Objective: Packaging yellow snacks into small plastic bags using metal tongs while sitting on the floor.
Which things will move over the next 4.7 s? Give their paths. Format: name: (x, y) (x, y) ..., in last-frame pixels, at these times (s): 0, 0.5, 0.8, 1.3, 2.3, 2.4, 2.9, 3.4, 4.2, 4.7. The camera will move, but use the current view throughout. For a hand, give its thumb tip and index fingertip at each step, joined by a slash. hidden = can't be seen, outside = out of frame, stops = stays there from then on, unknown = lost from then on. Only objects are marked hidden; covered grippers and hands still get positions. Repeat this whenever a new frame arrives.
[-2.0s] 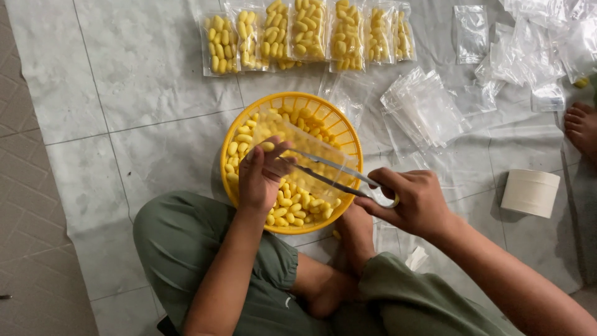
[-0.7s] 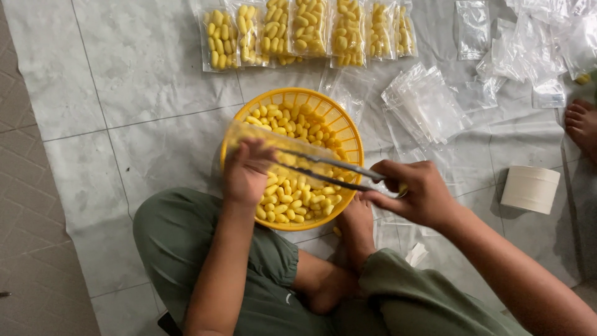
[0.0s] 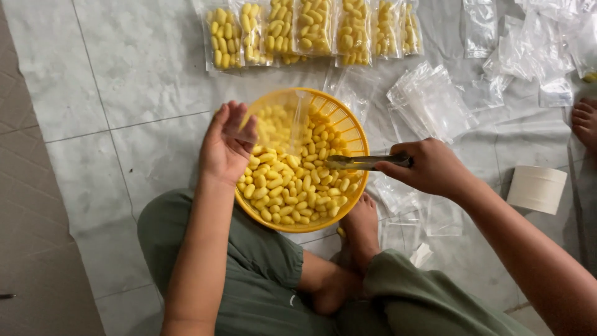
metal tongs: (366, 163) (398, 128) (384, 142) (373, 136) (347, 165) (355, 164) (353, 160) (365, 155) (348, 173) (350, 170)
clear plastic zip bag: (266, 123) (259, 118) (263, 118) (266, 113) (316, 150) (316, 146) (315, 145) (304, 136) (241, 115) (244, 114)
yellow oval snack: hidden (316, 107) (305, 125) (303, 118) (298, 139) (296, 138) hidden hidden hidden hidden
left hand: (222, 109)/(230, 104) (226, 120)/(232, 113) (230, 121)/(236, 114) (223, 125)/(231, 114) (283, 141)/(292, 133) (280, 139)/(289, 130) (282, 140)/(290, 130) (270, 134)/(279, 127) (205, 120)/(215, 114) (207, 118)/(217, 113)
right hand: (382, 165)/(401, 169) (442, 148)/(433, 156) (418, 161)/(417, 159) (407, 154)/(403, 171) (375, 179)/(386, 179) (382, 176)/(393, 177) (377, 175)/(388, 173) (392, 170)/(396, 166) (356, 187)/(381, 182) (360, 185)/(383, 181)

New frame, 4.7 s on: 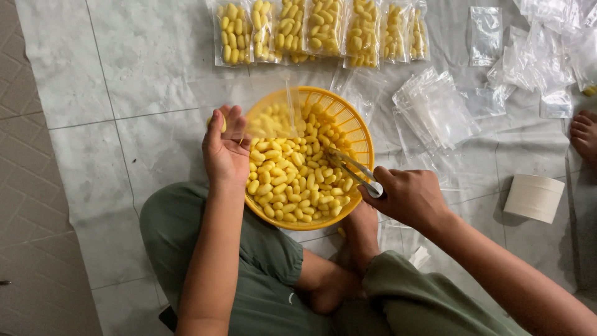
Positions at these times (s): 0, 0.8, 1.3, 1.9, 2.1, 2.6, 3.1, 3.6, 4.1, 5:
metal tongs: (354, 171) (382, 162) (382, 165) (345, 151) (346, 147) (349, 158) (355, 157) (393, 156) (383, 159) (367, 160)
clear plastic zip bag: (250, 110) (250, 118) (269, 124) (315, 144) (318, 145) (320, 152) (320, 151) (264, 107) (267, 110) (327, 152)
yellow oval snack: hidden (302, 128) (302, 135) (281, 124) (280, 127) hidden hidden hidden hidden hidden
left hand: (213, 113)/(223, 108) (217, 115)/(230, 112) (232, 119)/(244, 114) (281, 140)/(287, 143) (284, 142)/(285, 144) (282, 131)/(291, 136) (290, 139)/(299, 132) (232, 116)/(235, 109) (232, 116)/(236, 110) (296, 138)/(302, 131)
right hand: (364, 186)/(387, 183) (415, 186)/(422, 176) (413, 187)/(418, 182) (373, 163)/(374, 176) (377, 158)/(378, 171) (379, 167)/(382, 175) (383, 165)/(390, 173) (417, 167)/(422, 161) (411, 173)/(417, 169) (397, 174)/(405, 172)

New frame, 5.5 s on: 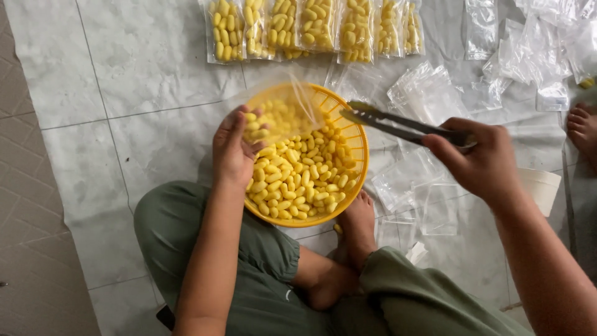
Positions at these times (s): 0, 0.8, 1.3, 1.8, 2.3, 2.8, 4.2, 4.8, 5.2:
metal tongs: (403, 127) (410, 121) (394, 144) (404, 139) (363, 140) (353, 146) (410, 141) (380, 170) (362, 172)
clear plastic zip bag: (277, 110) (276, 117) (283, 123) (278, 121) (271, 115) (275, 113) (278, 118) (301, 151) (311, 155)
yellow oval snack: hidden (326, 100) (310, 116) (268, 131) (255, 122) (259, 121) hidden hidden hidden
yellow oval snack: hidden hidden hidden hidden hidden hidden (325, 117) (292, 158) (292, 161)
left hand: (240, 114)/(246, 108) (243, 122)/(255, 119) (254, 125)/(269, 121) (248, 124)/(265, 122) (248, 124)/(246, 108) (257, 126)/(247, 111) (254, 131)/(244, 112) (280, 153)/(274, 128) (292, 158)/(287, 133)
right hand: (423, 141)/(433, 147) (457, 146)/(447, 152) (438, 169)/(436, 167) (446, 167)/(442, 163) (379, 150)/(396, 153) (364, 152)/(380, 157) (445, 162)/(453, 148) (408, 189)/(419, 173) (388, 188)/(402, 179)

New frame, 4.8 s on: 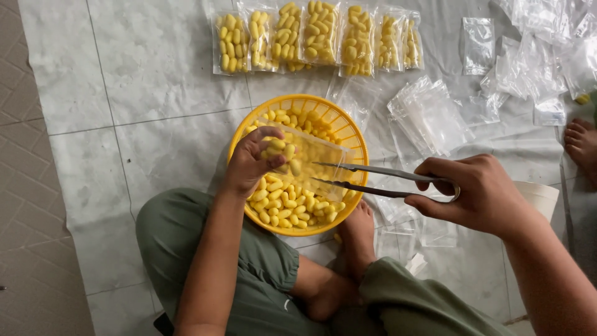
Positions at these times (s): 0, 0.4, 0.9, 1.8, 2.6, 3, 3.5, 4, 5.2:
metal tongs: (382, 181) (365, 182) (366, 173) (368, 165) (406, 142) (401, 156) (405, 159) (373, 170) (377, 148)
clear plastic zip bag: (304, 161) (314, 165) (304, 154) (266, 120) (270, 125) (277, 132) (277, 132) (305, 152) (245, 106)
yellow oval snack: hidden hidden hidden hidden (328, 118) (323, 135) (328, 137) (303, 150) hidden
left hand: (284, 162)/(278, 138) (295, 167)/(291, 143) (287, 150)/(277, 131) (249, 125)/(237, 114) (251, 135)/(243, 117) (258, 140)/(251, 121) (258, 139)/(249, 120) (288, 152)/(283, 133) (228, 118)/(213, 113)
right hand: (410, 200)/(421, 184) (391, 198)/(404, 190) (392, 188)/(410, 182) (384, 176)/(406, 173) (435, 163)/(440, 154) (430, 174)/(437, 163) (433, 179)/(442, 168) (394, 187)/(412, 177) (392, 168)/(406, 168)

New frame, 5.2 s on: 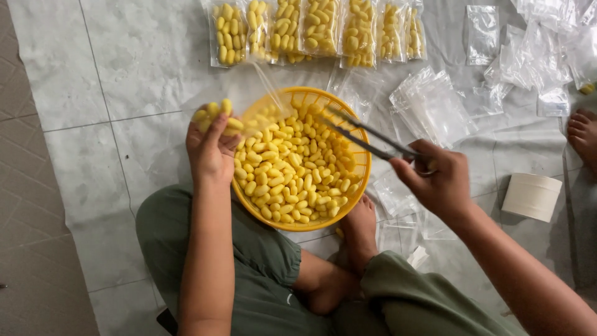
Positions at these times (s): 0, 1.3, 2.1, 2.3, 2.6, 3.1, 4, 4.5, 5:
metal tongs: (375, 142) (386, 158) (353, 175) (361, 170) (399, 138) (354, 155) (356, 145) (357, 150) (393, 121)
clear plastic zip bag: (241, 101) (279, 135) (301, 158) (296, 150) (255, 115) (262, 117) (295, 134) (297, 141) (257, 108)
left hand: (222, 113)/(207, 108) (259, 142)/(249, 121) (287, 162)/(279, 137) (281, 154)/(271, 132) (235, 128)/(229, 110) (240, 127)/(237, 112) (278, 138)/(270, 124) (284, 145)/(274, 128) (238, 126)/(234, 113)
right hand: (391, 162)/(404, 162) (423, 169)/(422, 174) (378, 181)/(391, 191) (388, 178)/(397, 187) (424, 154)/(429, 152) (369, 165)/(387, 167) (388, 150)/(392, 179) (390, 151)/(399, 179) (431, 137)/(425, 154)

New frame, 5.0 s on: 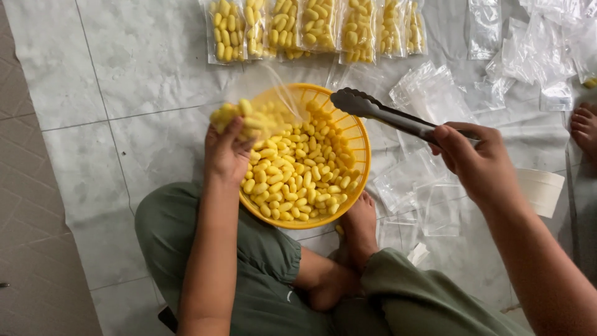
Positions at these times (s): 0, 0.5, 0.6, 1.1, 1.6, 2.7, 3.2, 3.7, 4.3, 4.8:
metal tongs: (394, 117) (351, 152) (356, 149) (352, 148) (392, 143) (351, 161) (351, 159) (391, 124) (388, 135) (344, 151)
clear plastic zip bag: (256, 105) (259, 105) (260, 105) (263, 107) (273, 123) stops
left hand: (237, 123)/(233, 110) (240, 116)/(231, 109) (241, 115)/(232, 108) (247, 119)/(237, 113) (249, 134)/(243, 117) (245, 127)/(237, 121) (246, 127)/(239, 121) (245, 132)/(246, 120) (247, 132)/(249, 120) (248, 126)/(244, 129)
right hand: (432, 133)/(426, 150) (365, 154)/(376, 170) (371, 151)/(381, 169) (369, 152)/(377, 164) (434, 154)/(435, 167) (366, 167)/(380, 175) (366, 161)/(380, 174) (434, 146)/(428, 160) (432, 155)/(423, 161) (355, 161)/(377, 161)

